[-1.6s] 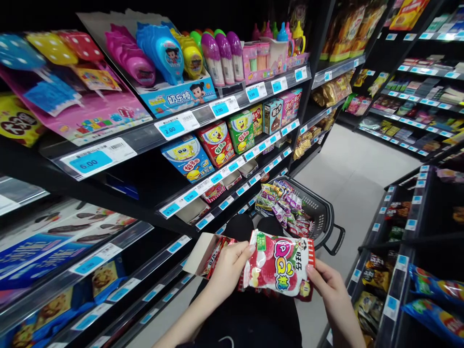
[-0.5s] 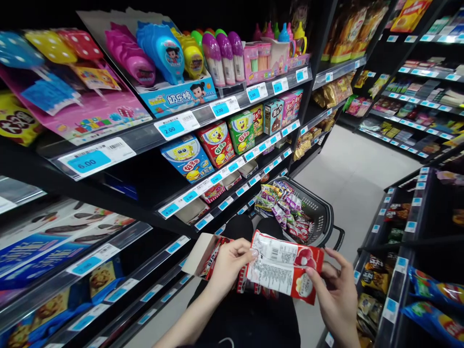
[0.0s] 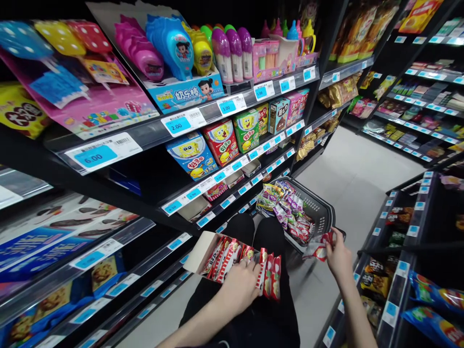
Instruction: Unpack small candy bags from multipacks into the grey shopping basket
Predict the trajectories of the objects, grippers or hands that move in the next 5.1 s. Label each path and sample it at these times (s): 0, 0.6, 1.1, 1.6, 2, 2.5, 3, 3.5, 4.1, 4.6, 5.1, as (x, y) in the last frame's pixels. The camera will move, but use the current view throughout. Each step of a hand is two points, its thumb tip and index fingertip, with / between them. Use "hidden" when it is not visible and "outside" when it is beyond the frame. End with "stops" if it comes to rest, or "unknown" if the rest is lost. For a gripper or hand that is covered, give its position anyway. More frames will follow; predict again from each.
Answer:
red and white QQ candy bag: (321, 247) (303, 230) hidden hidden hidden hidden hidden hidden hidden hidden hidden
red and white QQ candy bag: hidden (259, 257) (288, 262) (283, 267) (282, 267) (282, 277) (284, 289) (288, 283) (287, 273) (285, 282) (283, 275)
left hand: (259, 285)/(258, 273) (248, 272)/(253, 275) (298, 306)/(305, 286) (267, 268)/(267, 248) (270, 269)/(269, 261) (267, 264)/(269, 267) (265, 257)/(266, 255) (258, 276)/(266, 263) (264, 259)/(254, 279) (257, 258)/(260, 257) (263, 264)/(258, 267)
right hand: (328, 241)/(332, 230) (297, 237)/(296, 244) (302, 264)/(294, 257) (295, 282)/(313, 245) (303, 279)/(300, 274) (308, 273)/(308, 286) (305, 274)/(310, 284) (329, 314)/(302, 277) (312, 277)/(301, 277) (319, 286)/(306, 269) (312, 276)/(319, 255)

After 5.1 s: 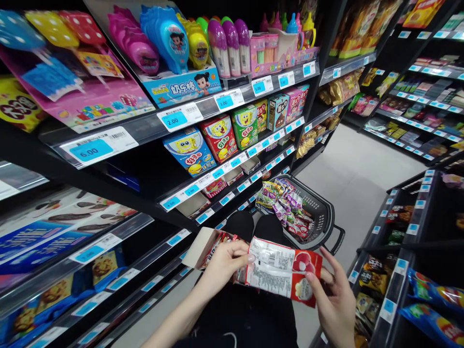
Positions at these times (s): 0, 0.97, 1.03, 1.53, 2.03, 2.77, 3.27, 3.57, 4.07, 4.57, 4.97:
red and white QQ candy bag: (280, 271) (288, 266) (289, 266) (294, 302) (301, 276) (300, 230) hidden hidden hidden hidden hidden
red and white QQ candy bag: hidden hidden hidden hidden hidden (254, 258) (269, 259) (283, 274) (280, 274) (283, 277) (283, 284)
left hand: (260, 259)/(255, 262) (262, 257)/(259, 259) (261, 257)/(258, 260) (242, 302)/(254, 299) (253, 270)/(260, 268) (253, 276)/(254, 284) (288, 292)/(290, 295) (266, 288)/(270, 257) (259, 275)/(262, 254) (258, 279)/(265, 269) (255, 283)/(266, 276)
right hand: (308, 272)/(316, 252) (312, 270)/(319, 253) (314, 269)/(318, 258) (337, 320)/(332, 306) (336, 287)/(336, 285) (302, 230)/(302, 232) (284, 264)/(280, 247) (299, 262)/(289, 260) (299, 287)/(311, 249) (308, 287)/(304, 278) (308, 273)/(306, 284)

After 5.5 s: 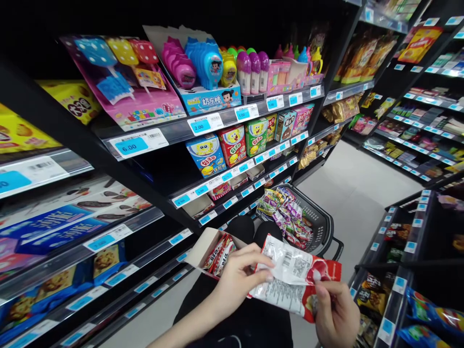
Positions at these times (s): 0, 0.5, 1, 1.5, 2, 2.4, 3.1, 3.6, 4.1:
red and white QQ candy bag: (294, 278) (283, 286) (285, 289) (280, 274) (268, 282) (261, 270) (257, 257) (310, 257) (290, 238)
left hand: (275, 273)/(274, 268) (264, 257)/(254, 273) (257, 261)/(261, 264) (247, 260)/(235, 283) (235, 262)/(245, 261) (231, 255)/(226, 268) (228, 251)/(229, 244) (249, 270)/(239, 273) (230, 256)/(235, 266)
right hand: (319, 286)/(314, 290) (308, 281)/(310, 303) (318, 290)/(317, 294) (302, 284)/(301, 304) (298, 290)/(296, 274) (283, 271)/(284, 268) (282, 265)/(299, 243) (313, 260)/(317, 265) (298, 232)/(299, 237)

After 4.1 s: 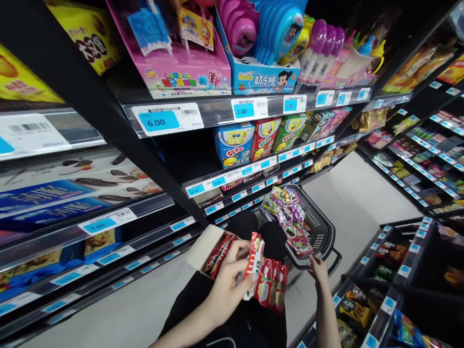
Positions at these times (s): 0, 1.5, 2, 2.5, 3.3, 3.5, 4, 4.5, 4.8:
red and white QQ candy bag: (253, 265) (279, 281) (279, 293) (278, 298) (287, 286) (285, 284) (282, 305) (286, 281) (288, 277)
left hand: (254, 269)/(259, 280) (262, 274)/(269, 269) (262, 278)/(264, 274) (259, 271)/(246, 282) (266, 270)/(267, 279) (264, 266)/(262, 270) (254, 279)/(264, 268) (259, 271)/(246, 293) (249, 265)/(247, 289)
right hand: (311, 242)/(309, 246) (299, 286)/(294, 284) unknown

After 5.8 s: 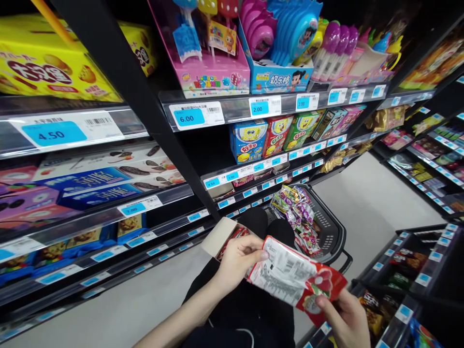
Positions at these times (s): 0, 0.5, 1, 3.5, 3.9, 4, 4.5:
red and white QQ candy bag: (296, 278) (298, 294) (294, 310) (320, 250) (312, 242) (312, 242) hidden
red and white QQ candy bag: hidden hidden hidden (265, 258) (267, 258) (269, 257) (290, 262)
left hand: (274, 258)/(268, 255) (272, 250)/(272, 262) (277, 273)/(288, 278) (280, 282)/(275, 253) (273, 279)/(275, 273) (274, 273)/(276, 273) (285, 271)/(296, 274)
right hand: (317, 295)/(311, 290) (326, 287)/(314, 295) (320, 318)/(308, 301) (327, 258)/(323, 261) (321, 261)/(318, 270) (320, 267)/(317, 274) (312, 262)/(303, 254)

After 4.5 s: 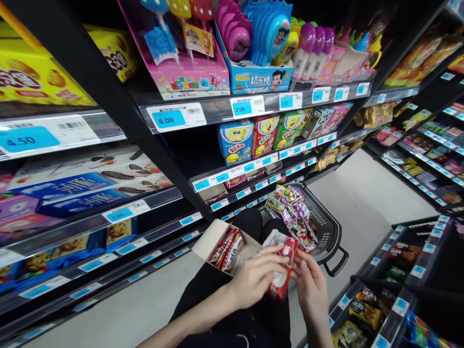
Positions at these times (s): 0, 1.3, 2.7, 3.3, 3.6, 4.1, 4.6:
red and white QQ candy bag: (280, 260) (290, 239) (302, 278) (296, 281) (295, 279) (295, 282) (299, 294)
left hand: (275, 270)/(285, 272) (276, 248)/(269, 220) (270, 264)/(278, 270) (268, 271)/(272, 259) (268, 270)/(267, 271) (262, 297)/(280, 275) (266, 267)/(266, 277)
right hand: (301, 259)/(294, 252) (299, 248)/(296, 230) (328, 279)/(324, 286) (330, 277)/(326, 284) (325, 273)/(324, 277) (327, 278)/(324, 284) (334, 294)/(334, 301)

